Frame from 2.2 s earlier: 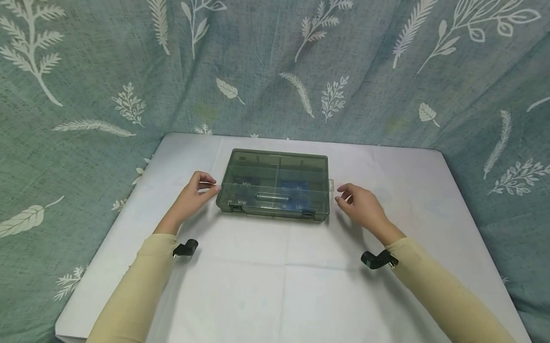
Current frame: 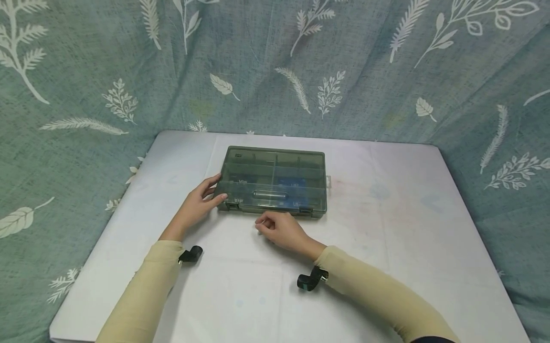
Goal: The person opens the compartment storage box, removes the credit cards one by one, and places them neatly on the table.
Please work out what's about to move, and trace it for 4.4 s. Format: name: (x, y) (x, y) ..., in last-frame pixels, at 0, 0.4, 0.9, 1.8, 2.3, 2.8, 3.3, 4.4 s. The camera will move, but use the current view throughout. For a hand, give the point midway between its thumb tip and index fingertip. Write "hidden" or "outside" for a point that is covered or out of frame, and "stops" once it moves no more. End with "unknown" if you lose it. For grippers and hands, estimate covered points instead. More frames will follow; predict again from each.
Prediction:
right hand: (246, 225) (235, 223) (225, 220) (218, 212) (217, 207) (215, 207) (215, 212) (225, 215)

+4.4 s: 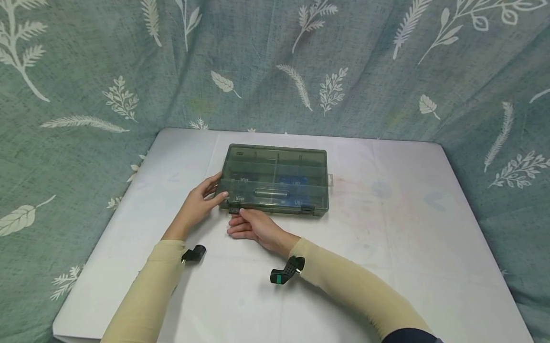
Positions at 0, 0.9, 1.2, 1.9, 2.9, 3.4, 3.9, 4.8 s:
right hand: (226, 213) (256, 213) (268, 214) (286, 211) (287, 215) (287, 216) (292, 220) (316, 217)

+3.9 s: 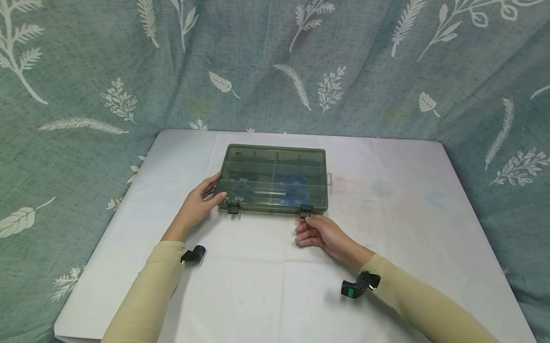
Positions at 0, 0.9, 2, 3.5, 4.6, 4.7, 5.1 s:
translucent green compartment storage box: (274, 180) (274, 180) (273, 180) (273, 184) (272, 195) stops
left hand: (215, 183) (214, 183) (214, 183) (214, 192) (202, 179) (201, 178) (197, 171)
right hand: (291, 219) (315, 217) (312, 200) (313, 203) (320, 192) (320, 191) (322, 185)

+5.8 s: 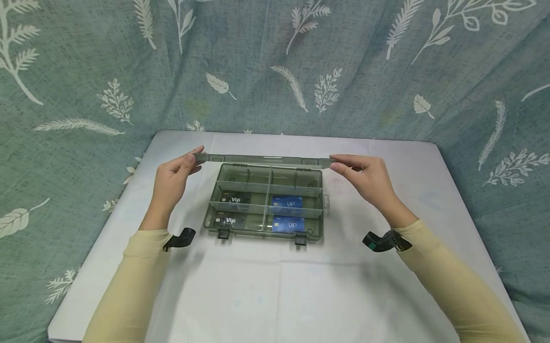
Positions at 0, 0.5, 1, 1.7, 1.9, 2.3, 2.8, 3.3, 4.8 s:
left hand: (190, 152) (191, 138) (190, 124) (197, 124) (198, 122) (203, 128) (206, 134) (206, 136) (210, 154)
right hand: (321, 163) (321, 145) (322, 134) (321, 125) (322, 124) (321, 130) (318, 137) (317, 141) (310, 159)

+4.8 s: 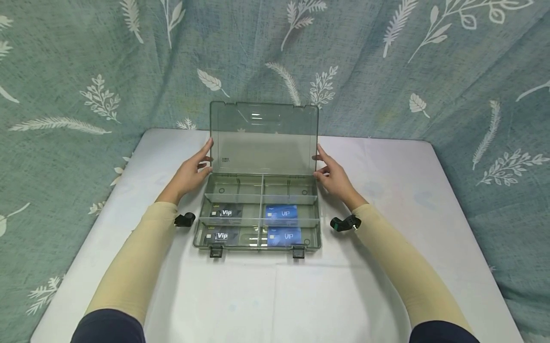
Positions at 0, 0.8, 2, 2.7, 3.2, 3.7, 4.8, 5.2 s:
left hand: (203, 154) (203, 157) (202, 163) (201, 174) (201, 188) (202, 202) (200, 207) unknown
right hand: (305, 158) (304, 164) (303, 169) (307, 173) (306, 177) (302, 188) (291, 204) (286, 207)

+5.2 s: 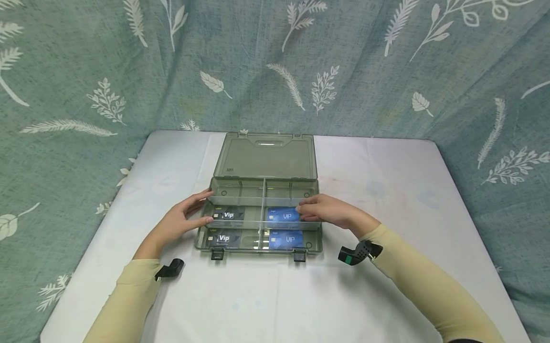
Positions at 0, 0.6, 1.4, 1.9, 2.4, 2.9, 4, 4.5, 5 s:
blue VIP card: (284, 216) (281, 217) (279, 213) (276, 212) (276, 212) (277, 211) (289, 209) (304, 205) (323, 202)
right hand: (287, 207) (284, 208) (283, 199) (277, 200) (270, 204) (271, 205) (288, 201) (304, 197) (322, 194)

